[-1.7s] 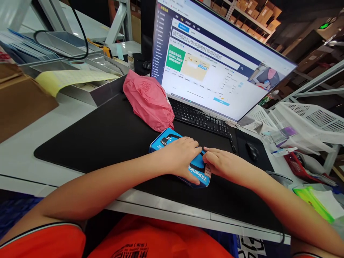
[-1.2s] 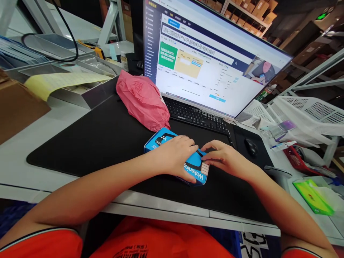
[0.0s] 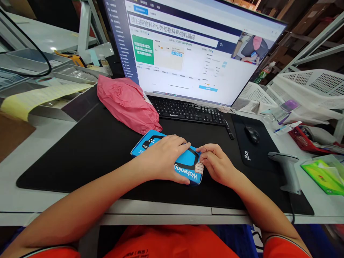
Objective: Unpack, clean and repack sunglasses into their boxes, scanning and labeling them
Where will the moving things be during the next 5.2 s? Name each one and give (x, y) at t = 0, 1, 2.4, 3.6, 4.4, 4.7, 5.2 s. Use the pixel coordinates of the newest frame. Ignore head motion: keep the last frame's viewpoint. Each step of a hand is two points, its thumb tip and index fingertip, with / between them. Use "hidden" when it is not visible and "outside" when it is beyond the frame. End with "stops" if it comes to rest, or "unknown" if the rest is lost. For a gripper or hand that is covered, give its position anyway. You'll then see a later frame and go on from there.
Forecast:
small white sticker label: (199, 168) (200, 167) (203, 166) (208, 172) (208, 174) stops
left hand: (188, 183)/(191, 145) (188, 184)/(192, 147) (186, 183)/(191, 146) (193, 194)/(212, 154) (193, 187)/(209, 163) stops
right hand: (204, 158)/(200, 161) (207, 159)/(202, 149) (206, 166)/(206, 168) (217, 176)/(213, 172) (216, 182)/(212, 174) stops

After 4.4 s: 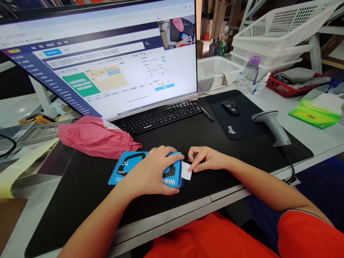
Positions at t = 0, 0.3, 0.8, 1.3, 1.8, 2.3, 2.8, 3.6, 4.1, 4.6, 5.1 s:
blue Wakening sunglasses box: (146, 169) (145, 169) (145, 170) (145, 170) (145, 171) (145, 170) (145, 171) (143, 177) (137, 190) stops
pink plastic mailer bag: (97, 138) (97, 138) (97, 138) (97, 138) (97, 138) (97, 138) (97, 138) (97, 138) (100, 140) (48, 201) (80, 218)
small white sticker label: (187, 171) (187, 171) (188, 171) (189, 170) (189, 170) (190, 170) (191, 170) (205, 149) (198, 148) (196, 139) (55, 257)
left hand: (176, 189)/(184, 159) (175, 189)/(184, 159) (176, 190)/(184, 159) (175, 190)/(184, 159) (175, 190)/(184, 159) (175, 191)/(184, 159) (175, 191)/(184, 159) (175, 183)/(176, 145) (106, 135)/(109, 125) (75, 215)/(88, 207) (104, 232)/(112, 226)
right hand: (195, 174)/(188, 169) (195, 174)/(188, 170) (196, 173)/(189, 170) (196, 169)/(192, 169) (196, 171)/(195, 171) (198, 171)/(196, 170) (200, 171)/(198, 170) (213, 143)/(210, 147) (205, 151)/(201, 144) (204, 138)/(197, 129) outside/(46, 253)

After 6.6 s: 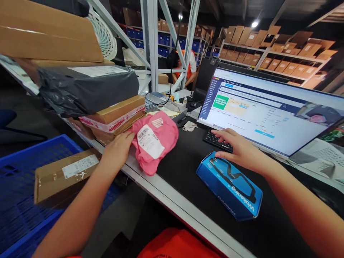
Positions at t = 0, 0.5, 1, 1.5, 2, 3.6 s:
blue Wakening sunglasses box: (230, 185) (231, 181) (232, 179) (250, 173) (244, 178) (232, 138)
pink plastic mailer bag: (154, 140) (151, 140) (150, 142) (160, 148) stops
left hand: (127, 145)/(136, 137) (175, 155)/(175, 140) (170, 148)/(166, 133) (226, 161)/(222, 137) (238, 190)/(239, 155) (218, 156)/(220, 145)
right hand: (216, 153)/(211, 132) (245, 197)/(240, 167) (243, 206)/(247, 170) (258, 193)/(264, 175) (264, 191)/(253, 185) (258, 193)/(283, 167)

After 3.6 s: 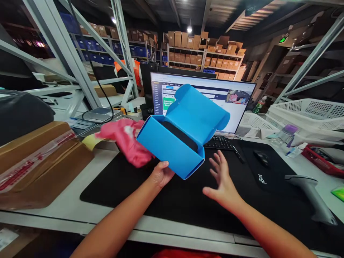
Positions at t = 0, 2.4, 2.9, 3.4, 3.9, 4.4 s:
blue Wakening sunglasses box: (177, 140) (207, 169) (204, 181) (200, 169) (195, 168) (190, 170)
pink plastic mailer bag: (126, 140) (142, 130) (140, 133) stops
black zippered glasses case: (180, 135) (204, 174) (201, 176) (199, 178) (190, 180) (198, 167)
left hand: (170, 162)/(174, 148) (151, 132)/(149, 129) (164, 200)/(175, 154) (179, 154)/(178, 162) (177, 155)/(173, 163) (172, 155)/(167, 165)
right hand: (206, 184)/(221, 150) (218, 193)/(231, 164) (217, 184)/(218, 160) (226, 152)/(236, 140) (205, 188)/(190, 170) (214, 179)/(207, 150)

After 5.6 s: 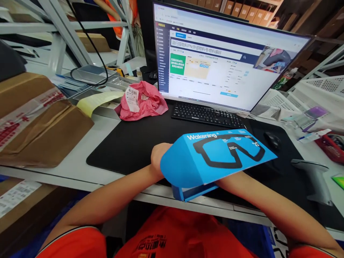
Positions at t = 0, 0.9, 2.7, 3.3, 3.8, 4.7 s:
blue Wakening sunglasses box: (209, 165) (200, 150) (202, 157) (194, 152) (190, 167) (196, 190)
white printed instruction card: (191, 182) (189, 169) (195, 171) (187, 166) hidden hidden
left hand: (183, 155)/(175, 153) (170, 134)/(172, 142) (169, 147)/(174, 149) (165, 144)/(165, 139) (162, 171)/(152, 150) (175, 210)/(158, 173)
right hand: (203, 166)/(194, 159) (197, 159)/(189, 150) (207, 163)/(210, 163) (242, 169)/(238, 166) (228, 174)/(239, 136) (220, 188)/(215, 166)

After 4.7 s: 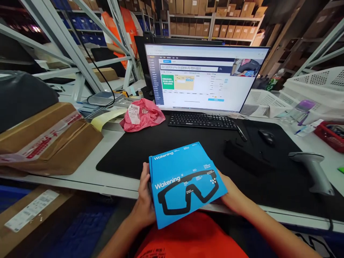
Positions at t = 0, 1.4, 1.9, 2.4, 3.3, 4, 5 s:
blue Wakening sunglasses box: (185, 183) (136, 141) stops
black zippered glasses case: (248, 158) (248, 158) (239, 152) (196, 134) (195, 129) (168, 127) (179, 133)
left hand: (169, 204)/(152, 169) (123, 161)/(118, 156) (182, 167)/(183, 155) (202, 153)/(195, 133) (191, 141)/(187, 130) (159, 121)/(173, 123) (193, 147)/(193, 135)
right hand: (208, 181)/(204, 163) (165, 179)/(159, 161) (246, 160)/(245, 142) (200, 146)/(198, 128) (208, 122)/(205, 127) (184, 154)/(178, 157) (192, 137)/(192, 141)

